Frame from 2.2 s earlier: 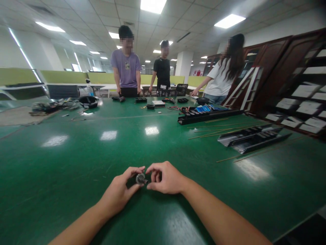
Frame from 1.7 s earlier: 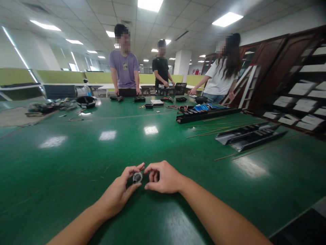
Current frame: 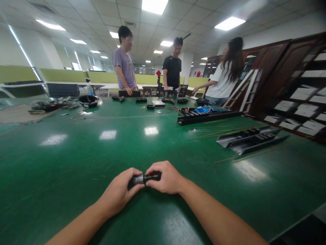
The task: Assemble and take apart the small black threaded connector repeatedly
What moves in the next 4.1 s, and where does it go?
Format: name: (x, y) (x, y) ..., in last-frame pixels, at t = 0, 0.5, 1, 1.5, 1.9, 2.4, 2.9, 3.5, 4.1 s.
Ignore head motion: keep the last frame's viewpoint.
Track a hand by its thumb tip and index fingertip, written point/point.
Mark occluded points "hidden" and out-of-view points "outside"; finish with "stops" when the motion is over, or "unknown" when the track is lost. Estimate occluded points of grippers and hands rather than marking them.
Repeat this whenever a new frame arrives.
right hand: (148, 184)/(145, 177) (149, 186)/(147, 182) (149, 185)/(148, 183) (149, 186)/(148, 182) (149, 185)/(149, 182) (149, 182)/(150, 179) (150, 181)/(151, 178) (152, 179)/(152, 175) (153, 177)/(154, 174)

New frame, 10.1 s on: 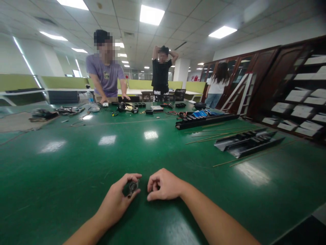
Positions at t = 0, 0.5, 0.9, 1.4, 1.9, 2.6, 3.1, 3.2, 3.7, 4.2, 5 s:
small black and silver threaded connector: (130, 188) (134, 185) (134, 185) (134, 188) (134, 185) (138, 185) (138, 185) (139, 186) (141, 187) stops
left hand: (137, 188)/(137, 184) (140, 191)/(139, 174) (140, 190)/(139, 173) (140, 192)/(139, 173) (141, 191)/(139, 172) (140, 191)/(143, 180) (141, 191)/(141, 182) (140, 192)/(140, 182) stops
right hand: (148, 202)/(149, 194) (147, 202)/(148, 194) (147, 203)/(148, 194) (148, 203)/(148, 194) (147, 203)/(147, 194) (147, 203)/(147, 194) (147, 202)/(147, 193) (146, 200)/(147, 190) (148, 195)/(144, 183) (147, 193)/(144, 188) (147, 192)/(144, 189)

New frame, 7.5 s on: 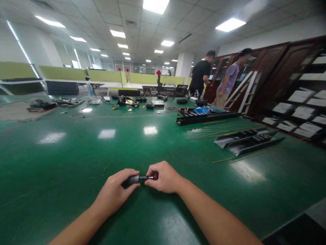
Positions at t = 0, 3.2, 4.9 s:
left hand: (136, 184)/(138, 175) (120, 182)/(125, 171) unknown

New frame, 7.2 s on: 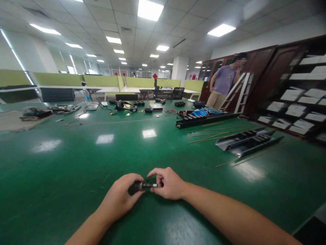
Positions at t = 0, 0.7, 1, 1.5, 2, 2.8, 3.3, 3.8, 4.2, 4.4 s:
small black and silver threaded connector: (141, 186) (135, 180) (141, 187) (146, 189) stops
left hand: (141, 190)/(143, 183) (141, 182)/(140, 174) (145, 191)/(145, 182) (146, 196)/(149, 181) (144, 193)/(145, 185) stops
right hand: (153, 192)/(148, 180) (153, 196)/(149, 188) (153, 196)/(150, 190) (161, 189)/(150, 174) (153, 193)/(149, 183) (152, 194)/(149, 187) (153, 192)/(151, 189) stops

